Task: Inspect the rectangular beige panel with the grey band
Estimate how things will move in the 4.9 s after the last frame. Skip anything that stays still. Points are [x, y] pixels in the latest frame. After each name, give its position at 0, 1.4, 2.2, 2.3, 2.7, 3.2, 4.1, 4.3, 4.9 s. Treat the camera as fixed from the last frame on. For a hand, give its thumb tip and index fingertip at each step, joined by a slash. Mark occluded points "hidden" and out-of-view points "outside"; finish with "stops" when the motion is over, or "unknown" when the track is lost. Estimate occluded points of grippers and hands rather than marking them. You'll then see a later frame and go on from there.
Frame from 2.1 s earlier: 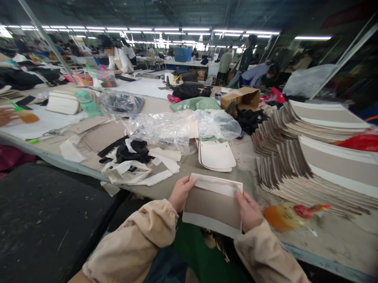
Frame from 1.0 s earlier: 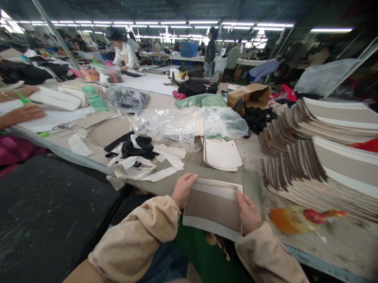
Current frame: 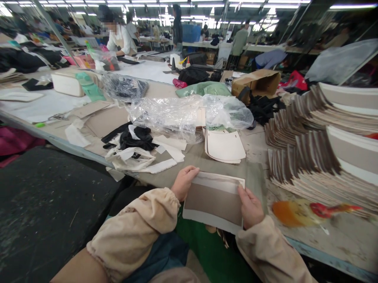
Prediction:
left hand: [200, 169]/[197, 175] [200, 176]/[200, 176] [201, 175]/[200, 178] [201, 176]/[200, 178] [203, 176]/[201, 178] [204, 179]/[202, 178] [205, 181]/[204, 178] stops
right hand: [239, 186]/[233, 185] [233, 189]/[229, 186] [233, 189]/[229, 186] [233, 189]/[229, 187] [233, 190]/[230, 186] stops

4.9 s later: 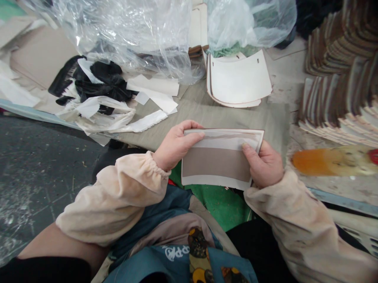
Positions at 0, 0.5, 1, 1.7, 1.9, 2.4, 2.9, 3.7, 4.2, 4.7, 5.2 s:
beige rectangular panel with grey band: [220, 160] [220, 160] [219, 159] [222, 160] [226, 154] [223, 157] [224, 156] [220, 158] [221, 160] [220, 162] [223, 163]
left hand: [207, 136]/[204, 131] [207, 136]/[205, 132] [206, 135]/[204, 131] [208, 128]/[203, 124] [207, 124]/[208, 130] [208, 127]/[208, 129] [207, 126]/[209, 129] [194, 113]/[200, 125] [197, 118]/[196, 131] [197, 123]/[199, 130] [198, 122]/[200, 122]
right hand: [245, 146]/[242, 139] [245, 145]/[242, 138] [243, 146]/[242, 137] [250, 143]/[246, 138] [257, 138]/[252, 136] [254, 140]/[248, 137] [265, 135]/[250, 132] [259, 134]/[247, 134] [259, 135]/[246, 136] [259, 135]/[247, 136] [267, 135]/[253, 132]

